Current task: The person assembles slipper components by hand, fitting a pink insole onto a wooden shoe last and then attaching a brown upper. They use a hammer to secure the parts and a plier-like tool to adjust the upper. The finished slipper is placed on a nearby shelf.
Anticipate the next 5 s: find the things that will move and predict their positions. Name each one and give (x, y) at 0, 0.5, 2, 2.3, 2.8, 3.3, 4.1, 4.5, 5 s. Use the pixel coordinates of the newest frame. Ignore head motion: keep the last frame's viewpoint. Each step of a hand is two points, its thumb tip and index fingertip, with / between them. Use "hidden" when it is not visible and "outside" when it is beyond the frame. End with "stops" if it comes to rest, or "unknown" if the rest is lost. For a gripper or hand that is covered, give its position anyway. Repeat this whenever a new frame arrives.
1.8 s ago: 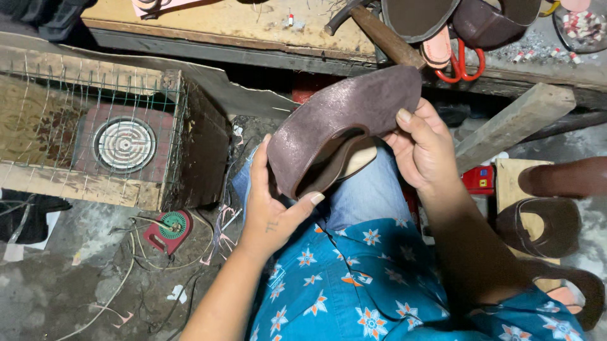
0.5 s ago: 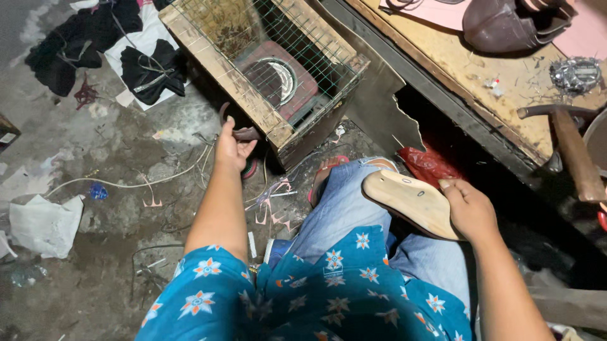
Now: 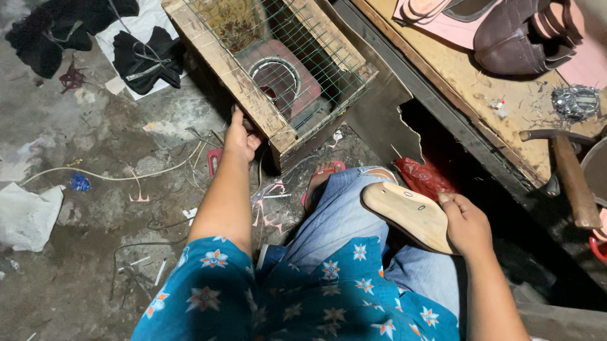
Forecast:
brown leather shoe upper: (252, 118) (250, 116) (255, 100) (256, 95) (226, 100) (434, 204) (408, 203) (406, 215) (406, 223)
wooden shoe last with pink insole: (410, 216) (410, 217) (411, 218) (413, 219) (466, 224) (466, 224) (466, 224) (452, 217) (451, 224)
left hand: (238, 97)/(254, 102) (233, 97)/(250, 102) (240, 99)/(259, 96) (222, 110)/(239, 112) (167, 124)/(189, 110) (373, 164)/(379, 144) (361, 156)/(353, 155) (362, 170)/(355, 183) (358, 180)/(349, 186)
right hand: (445, 198)/(443, 197) (445, 198)/(443, 196) (446, 202)/(444, 201) (444, 200)/(442, 198) (469, 193)/(459, 186) (481, 220)/(486, 209) (474, 227)/(472, 225) (472, 234)/(472, 238) (465, 242)/(467, 248)

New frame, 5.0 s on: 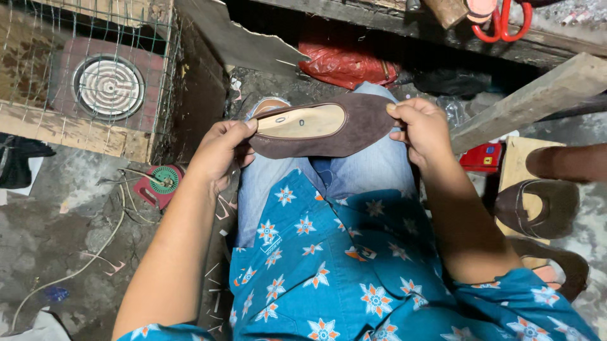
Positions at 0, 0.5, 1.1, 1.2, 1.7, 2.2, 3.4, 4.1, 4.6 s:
brown leather shoe upper: (327, 128) (343, 121) (347, 128) (347, 129) (346, 132) (345, 132) (342, 127) (358, 122) (326, 129)
wooden shoe last with pink insole: (308, 122) (319, 123) (318, 132) (319, 133) (316, 133) (312, 132) (315, 132) (347, 175) (284, 224)
left hand: (252, 123)/(250, 134) (253, 122)/(261, 121) (271, 134)/(265, 131) (271, 136)/(264, 131) (269, 135)/(274, 131) (267, 131)/(282, 133) (264, 139)/(268, 131) (315, 182)/(325, 149) (331, 86)/(316, 76)
right hand: (392, 106)/(397, 110) (411, 104)/(416, 105) (413, 106)/(419, 108) (413, 106)/(419, 109) (411, 105)/(417, 108) (408, 105)/(414, 108) (408, 106)/(412, 109) (378, 42)/(382, 42) (312, 58)/(309, 46)

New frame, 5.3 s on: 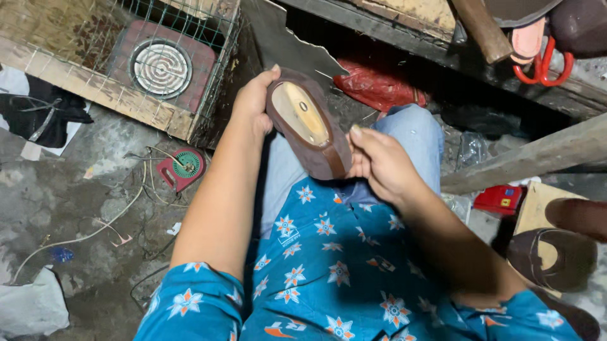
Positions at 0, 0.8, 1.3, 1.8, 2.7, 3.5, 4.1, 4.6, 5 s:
brown leather shoe upper: (311, 128) (297, 132) (302, 128) (301, 130) (293, 125) (293, 126) (304, 122) stops
wooden shoe last with pink insole: (301, 114) (282, 115) (297, 122) (303, 130) (278, 105) (280, 106) (298, 111) (304, 120) (304, 124)
left hand: (279, 64)/(291, 71) (263, 79)/(275, 84) (259, 82)/(270, 86) (257, 84)/(264, 91) (267, 77)/(283, 79) (273, 77)/(285, 80) (264, 78)/(273, 82) (253, 84)/(263, 89) (253, 83)/(263, 90)
right hand: (357, 128)/(340, 138) (330, 168)/(331, 170) (342, 151)/(355, 126) (347, 155)/(347, 139) (319, 162)/(318, 162) (313, 168)/(316, 171) (330, 144)/(340, 116) (348, 137)/(356, 123) (351, 146)/(355, 127)

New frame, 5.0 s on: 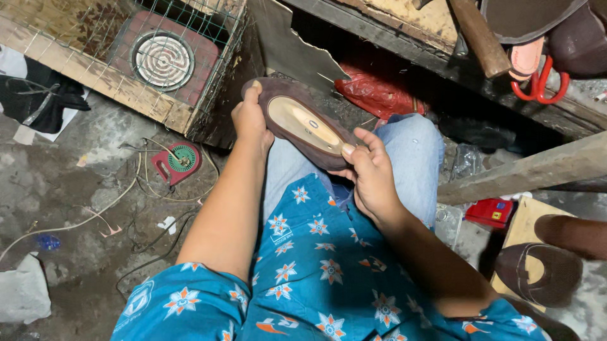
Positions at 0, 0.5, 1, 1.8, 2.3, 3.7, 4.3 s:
brown leather shoe upper: (302, 123) (295, 128) (295, 130) (296, 119) (310, 37) (332, 98) (332, 102)
wooden shoe last with pink insole: (304, 125) (285, 113) (288, 109) (297, 131) (311, 84) (327, 98) (330, 102)
left hand: (256, 80)/(266, 88) (273, 72)/(282, 78) (283, 73)/(291, 81) (283, 56)/(284, 63) (322, 4)/(302, 5) (339, 91)/(331, 75) (334, 93)/(343, 64)
right hand: (350, 149)/(355, 131) (341, 146)/(326, 153) (333, 138)/(314, 145) (330, 146)/(323, 141) (344, 46)/(346, 10) (366, 44)/(358, 48) (361, 49)/(355, 44)

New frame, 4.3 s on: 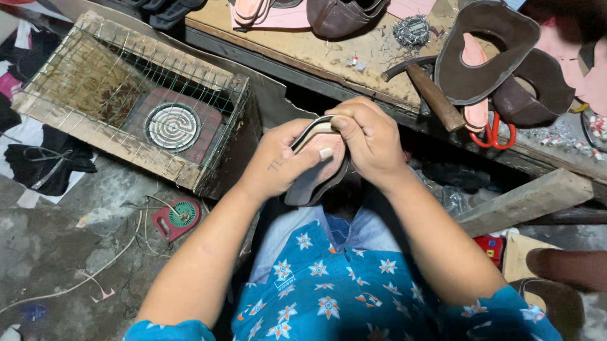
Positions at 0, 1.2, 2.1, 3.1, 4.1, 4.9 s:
brown leather shoe upper: (321, 159) (283, 147) (284, 147) (280, 135) (309, 156) (337, 194)
wooden shoe last with pink insole: (319, 159) (282, 150) (283, 151) (280, 138) (310, 152) (321, 182)
wooden-handled hammer: (432, 93) (432, 93) (393, 91) (387, 96) stops
gray-handled lasting pliers: (419, 103) (419, 103) (419, 103) (447, 74) (367, 196) (413, 223)
left hand: (322, 152)/(327, 129) (279, 125)/(279, 109) (280, 120)/(279, 107) (274, 97)/(273, 90) (314, 148)/(304, 123) (374, 213)/(384, 182)
right hand: (340, 119)/(335, 114) (384, 132)/(389, 120) (398, 112)/(415, 100) (471, 70)/(454, 74) (368, 222)/(345, 197) (426, 261)/(406, 236)

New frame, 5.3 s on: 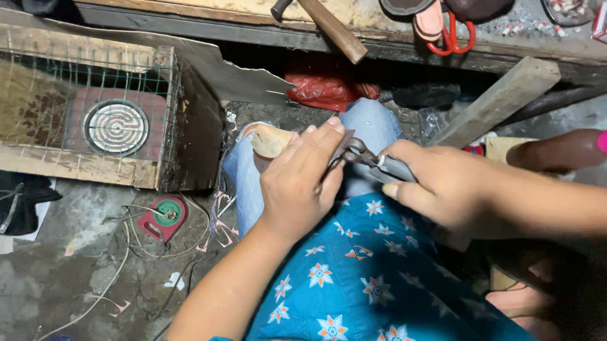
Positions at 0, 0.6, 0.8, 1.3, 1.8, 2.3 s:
brown leather shoe upper: (294, 152) (245, 106) (244, 101) (248, 103) (238, 122) (233, 118)
wooden shoe last with pink insole: (272, 143) (248, 131) (249, 129) (252, 128) (244, 143) (241, 141)
gray-handled lasting pliers: (372, 161) (261, 107) (262, 99) (267, 114) (268, 135) (284, 131)
left hand: (339, 162)/(338, 124) (218, 97)/(219, 67) (217, 90)/(220, 57) (223, 95)/(224, 68) (222, 101)/(218, 91) (212, 104)/(198, 82)
right hand: (389, 189)/(390, 169) (266, 125)/(274, 108) (264, 116)/(273, 99) (290, 144)/(297, 122) (288, 157)/(290, 135) (289, 154)/(283, 126)

